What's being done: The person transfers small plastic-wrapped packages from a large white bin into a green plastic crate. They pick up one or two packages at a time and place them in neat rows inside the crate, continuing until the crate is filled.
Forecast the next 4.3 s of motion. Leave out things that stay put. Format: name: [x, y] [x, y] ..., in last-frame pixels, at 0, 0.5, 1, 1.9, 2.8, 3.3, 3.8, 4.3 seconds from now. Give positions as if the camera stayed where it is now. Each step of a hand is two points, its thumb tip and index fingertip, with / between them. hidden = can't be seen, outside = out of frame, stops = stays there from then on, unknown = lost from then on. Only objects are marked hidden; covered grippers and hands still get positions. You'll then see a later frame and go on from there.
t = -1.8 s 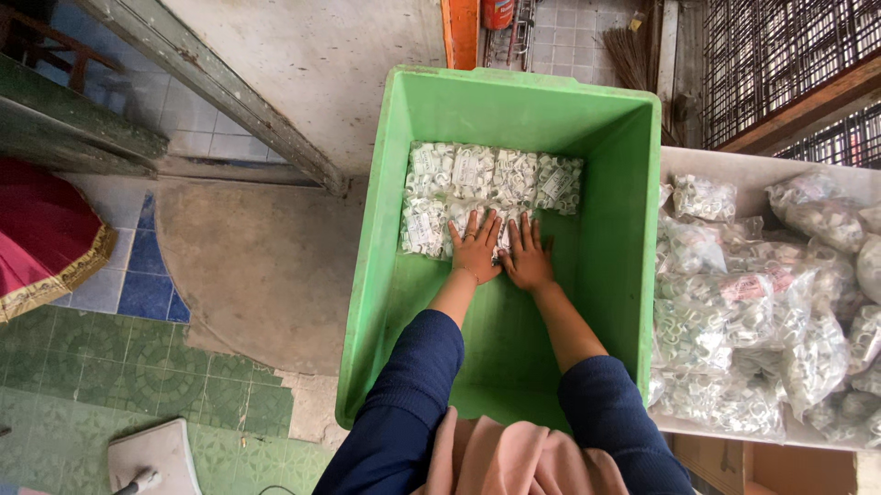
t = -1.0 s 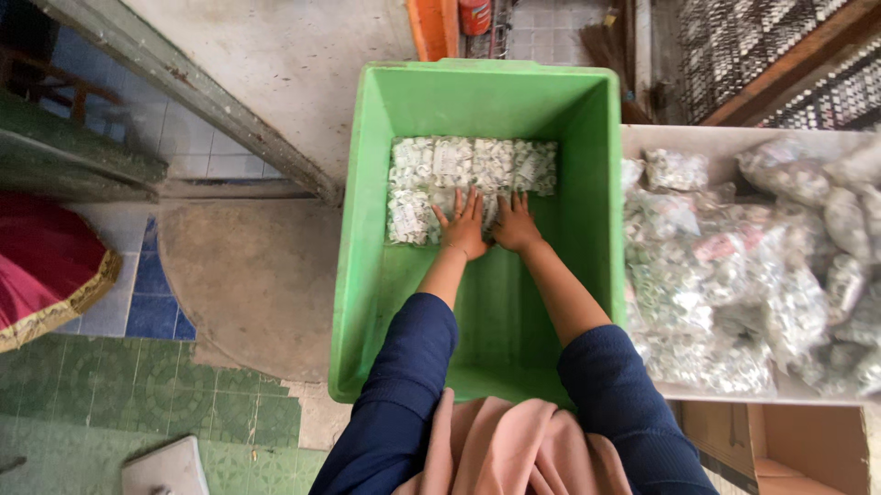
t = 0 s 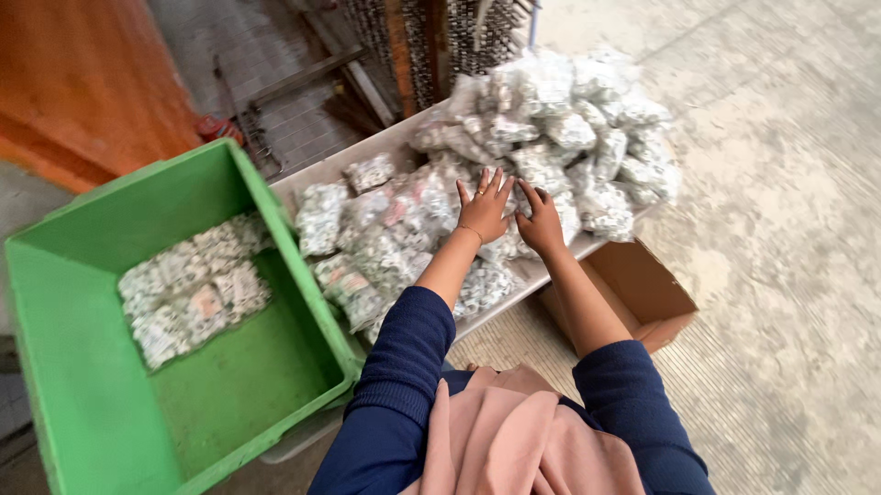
clear bag of white clips: [540, 169] [551, 154] [539, 149] [566, 163] [581, 171] [507, 168] [452, 178] [430, 188]
left hand: [517, 221]/[521, 170] [558, 177]/[530, 154] [545, 150]/[510, 152] [581, 179]/[571, 173] [573, 167]/[564, 181] [516, 165]/[495, 153] [477, 184]/[447, 190] [450, 202]/[431, 183]
right hand: [509, 208]/[512, 170] [560, 178]/[572, 147] [532, 160]/[546, 157] [565, 179]/[565, 150] [577, 172]/[581, 155] [507, 168]/[511, 150] [469, 201]/[456, 139] [436, 215]/[441, 190]

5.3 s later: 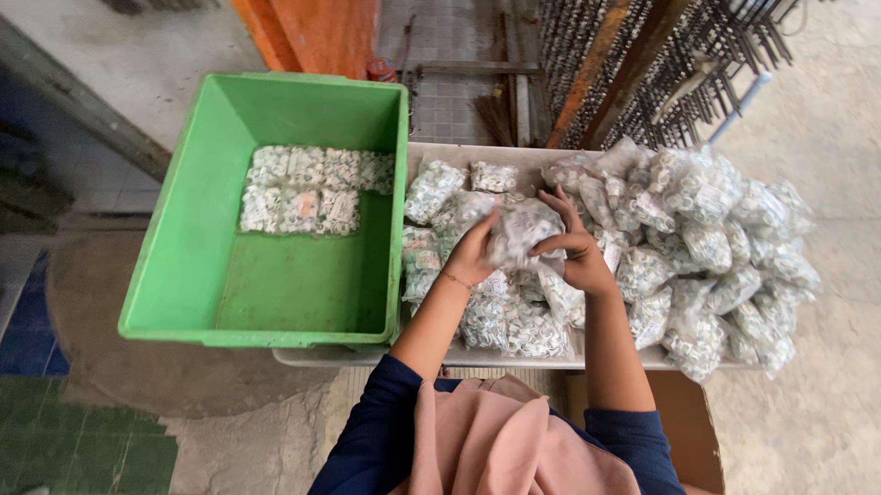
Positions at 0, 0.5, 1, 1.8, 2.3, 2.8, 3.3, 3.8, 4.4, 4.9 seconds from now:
clear bag of white clips: [523, 234] [508, 223] [476, 224] [436, 208] [349, 192] [329, 176] [320, 148] [335, 177] [363, 197] [371, 201]
left hand: [498, 203]/[507, 215] [516, 236]/[492, 207] [502, 253]/[482, 241] [418, 227]/[398, 217] [318, 185]/[312, 165] [293, 160]/[292, 143] [289, 134]/[287, 128] [314, 176]/[309, 154] [348, 192]/[339, 172] [339, 211]/[350, 180]
right hand: [528, 259]/[528, 249] [499, 247]/[517, 209] [496, 255]/[504, 221] [461, 222]/[473, 186] [332, 185]/[350, 156] [295, 166]/[314, 155] [319, 121]/[340, 133] [314, 162]/[329, 134] [347, 188]/[358, 157] [335, 198]/[343, 179]

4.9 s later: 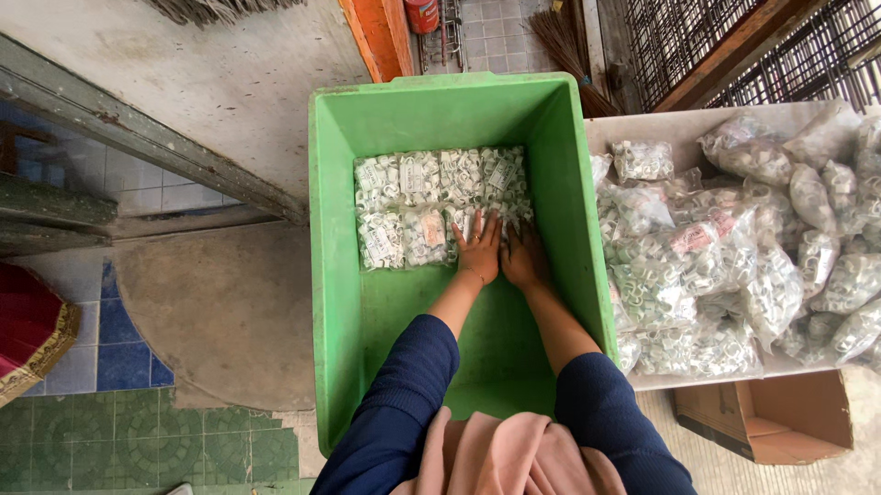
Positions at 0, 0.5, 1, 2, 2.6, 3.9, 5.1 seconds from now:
left hand: [496, 252]/[506, 212] [493, 250]/[500, 216] [492, 253]/[500, 218] [566, 201]/[589, 157] outside outside outside
right hand: [496, 241]/[499, 213] [485, 237]/[496, 207] [485, 240]/[497, 209] [552, 214]/[578, 171] outside outside outside

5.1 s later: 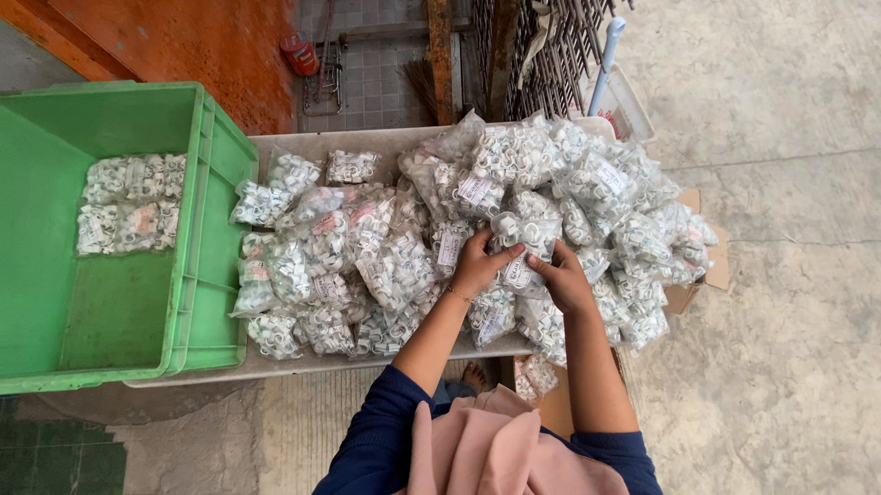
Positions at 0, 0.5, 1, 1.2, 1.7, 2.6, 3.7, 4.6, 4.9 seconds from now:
clear bag of white clips: [524, 234] [526, 236] [472, 250] [457, 247] [435, 253] [438, 260] [402, 289] [330, 309] [241, 285]
left hand: [531, 247]/[520, 231] [538, 272]/[525, 254] [483, 245]/[476, 233] [468, 239]/[462, 229] [449, 259]/[446, 248] [434, 276]/[440, 264] [398, 298]/[394, 284] [342, 317]/[332, 295] [252, 301]/[243, 275]
right hand: [521, 256]/[529, 236] [538, 234]/[540, 241] [479, 246]/[495, 241] [463, 246]/[481, 227] [450, 248]/[470, 238] [472, 255]/[469, 271] [408, 298]/[434, 273] [350, 309]/[366, 280] [260, 286]/[275, 273]

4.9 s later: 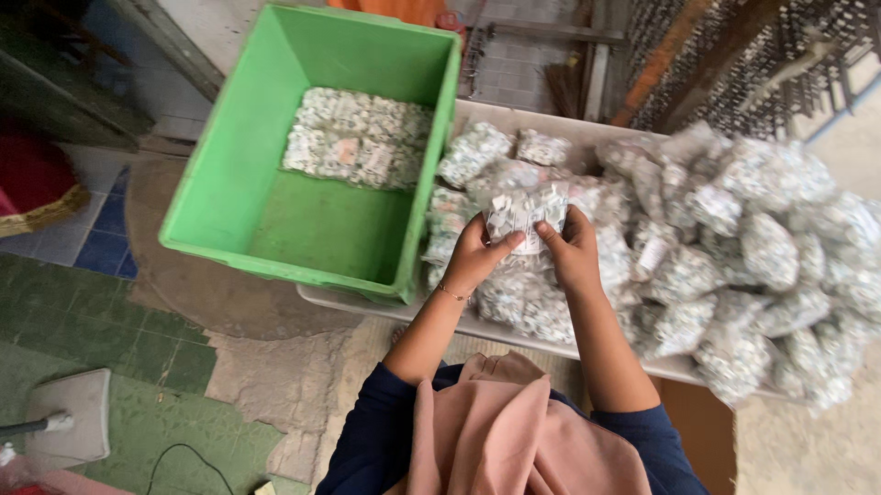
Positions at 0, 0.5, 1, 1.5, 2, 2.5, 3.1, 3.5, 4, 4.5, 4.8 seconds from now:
clear bag of white clips: [526, 216] [339, 125] [298, 188] [287, 188] [287, 197] [293, 199] stops
clear bag of white clips: [764, 172] [764, 172] [764, 172] [764, 172] [764, 172] [764, 172] [764, 172] [764, 172] [764, 172] [764, 172] [804, 185]
left hand: [530, 234]/[517, 208] [327, 124]/[319, 124] [294, 171]/[269, 159] [280, 191]/[268, 170] [278, 199]/[285, 179] [292, 214]/[292, 174] [273, 190]/[290, 162] [364, 127]/[381, 108] [589, 265]/[618, 236] [745, 232]/[779, 194] [794, 181]/[798, 143]
right hand: [534, 223]/[543, 215] [332, 118]/[357, 114] [257, 175]/[289, 175] [262, 185]/[296, 176] [263, 196]/[268, 168] [267, 199]/[274, 168] [288, 194]/[295, 161] [378, 175]/[378, 129] [600, 268]/[631, 222] [758, 244]/[804, 220] [794, 200]/[821, 215]

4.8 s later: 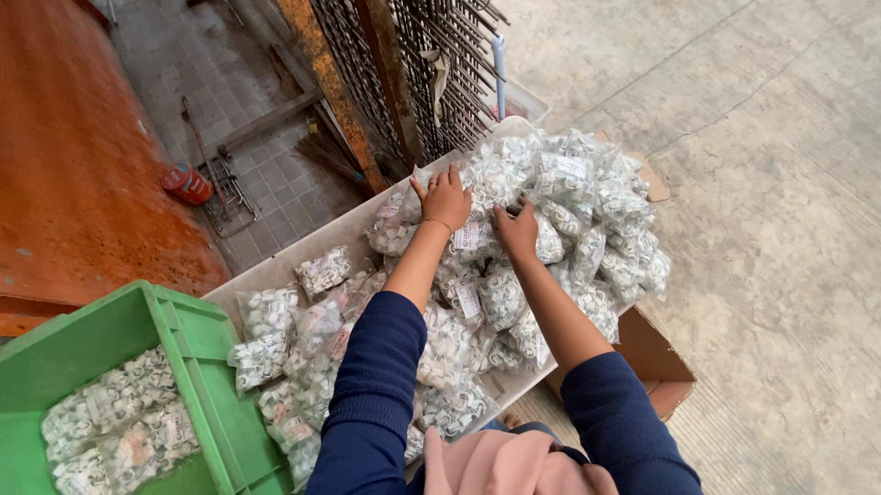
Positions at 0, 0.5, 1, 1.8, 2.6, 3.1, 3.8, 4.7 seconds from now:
clear bag of white clips: [491, 179] [505, 190] [575, 188] [610, 239] [614, 262] [578, 270] [541, 274] [521, 304]
left hand: [478, 192]/[458, 161] [517, 214]/[493, 195] [581, 218]/[563, 197] [644, 248]/[629, 244] [651, 278]/[631, 253] [599, 285]/[576, 248] [551, 294]/[522, 274] [516, 334]/[504, 328]
right hand: [491, 204]/[518, 194] [509, 202]/[521, 190] [585, 216]/[596, 200] [626, 282]/[626, 249] [641, 277]/[646, 250] [598, 275]/[602, 254] [538, 291]/[550, 274] [504, 319]/[530, 300]

